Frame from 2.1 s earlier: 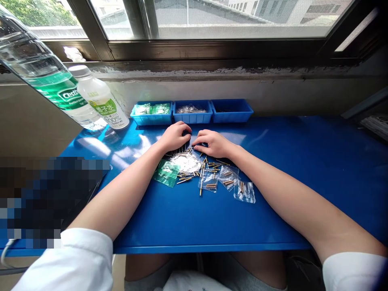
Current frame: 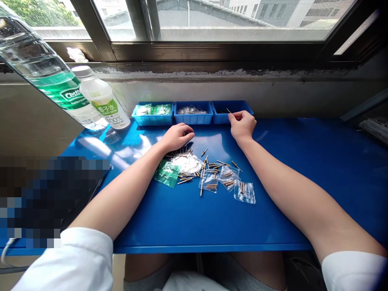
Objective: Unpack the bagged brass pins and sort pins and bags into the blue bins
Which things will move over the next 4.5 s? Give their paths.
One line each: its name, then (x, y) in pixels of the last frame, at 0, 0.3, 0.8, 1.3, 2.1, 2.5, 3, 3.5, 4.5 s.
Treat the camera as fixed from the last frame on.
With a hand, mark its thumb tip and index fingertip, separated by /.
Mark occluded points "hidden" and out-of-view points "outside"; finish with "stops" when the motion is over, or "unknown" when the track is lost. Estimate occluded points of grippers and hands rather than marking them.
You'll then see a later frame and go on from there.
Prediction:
brass pin: (204, 152) (204, 152) (204, 152) (204, 152) (221, 116) (232, 110) hidden hidden hidden
right hand: (231, 114)/(232, 117) (226, 113)/(228, 119) (208, 148)/(205, 147) (206, 149)/(206, 149) (222, 111)/(225, 125) (235, 104)/(231, 117) (239, 100)/(234, 117) (206, 131)/(208, 133) (206, 158)/(207, 157)

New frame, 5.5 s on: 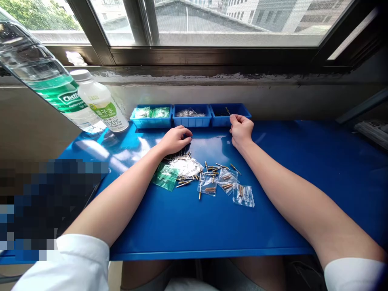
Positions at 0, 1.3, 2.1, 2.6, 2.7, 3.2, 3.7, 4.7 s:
brass pin: (206, 165) (206, 165) (205, 166) (204, 155) (203, 150) (218, 117) (227, 114) hidden
right hand: (230, 112)/(231, 116) (206, 141)/(207, 139) (206, 166)/(202, 164) (207, 154)/(206, 153) (207, 148)/(206, 146) (220, 119)/(223, 118) (228, 117)/(231, 115) (221, 119)/(223, 118)

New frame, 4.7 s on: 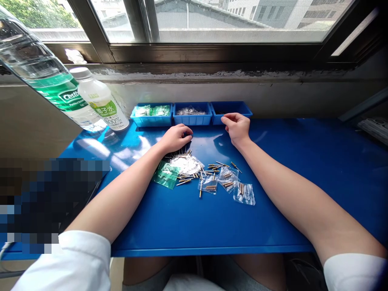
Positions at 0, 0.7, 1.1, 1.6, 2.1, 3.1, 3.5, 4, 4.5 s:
brass pin: hidden hidden hidden (192, 152) (196, 135) (197, 130) (226, 109) (226, 113) hidden
right hand: (222, 117)/(223, 116) (195, 149)/(185, 149) (194, 149)/(187, 149) (194, 150)/(193, 152) (200, 134)/(201, 136) (204, 131)/(203, 133) (230, 114)/(229, 115) (227, 115)/(226, 118) (203, 144)/(200, 142)

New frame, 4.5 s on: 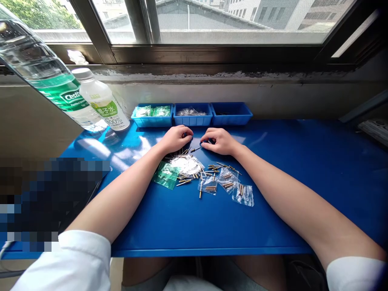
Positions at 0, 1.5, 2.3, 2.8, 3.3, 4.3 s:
brass pin: (195, 150) (227, 113) hidden hidden hidden hidden
brass pin: hidden hidden hidden hidden (189, 148) (230, 110)
right hand: (203, 144)/(201, 143) (232, 106)/(232, 121) (228, 109)/(227, 121) (206, 134)/(207, 137) (194, 150)/(190, 148) (233, 113)/(233, 118)

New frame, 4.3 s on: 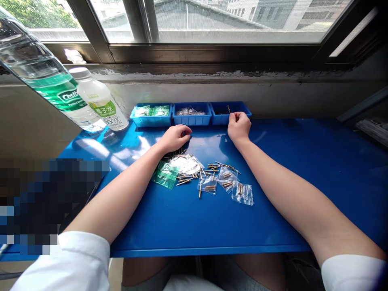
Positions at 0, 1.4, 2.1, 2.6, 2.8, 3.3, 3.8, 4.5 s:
brass pin: hidden hidden (187, 152) (204, 123) (225, 108) (226, 112) hidden hidden
right hand: (232, 113)/(232, 117) (215, 123)/(216, 129) (189, 153)/(186, 153) (208, 124)/(207, 127) (228, 113)/(227, 114) (231, 113)/(231, 116) (230, 111)/(230, 117) (205, 141)/(210, 142)

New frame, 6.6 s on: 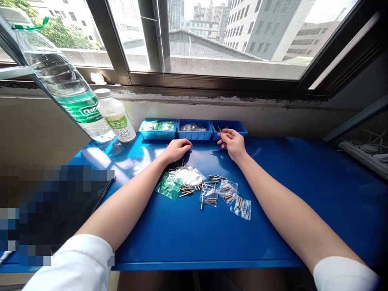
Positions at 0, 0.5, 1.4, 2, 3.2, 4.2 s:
brass pin: (219, 129) (228, 131) hidden hidden hidden hidden
clear bag of brass pins: (229, 196) (229, 196) (229, 196) (228, 195) (217, 138) hidden
clear bag of brass pins: (229, 188) (229, 188) (229, 188) (227, 188) (209, 177) (209, 177)
right hand: (220, 133)/(223, 131) (230, 132)/(230, 133) (212, 151)/(217, 152) (226, 195)/(226, 180) (217, 139)/(222, 135) (220, 139)/(221, 137)

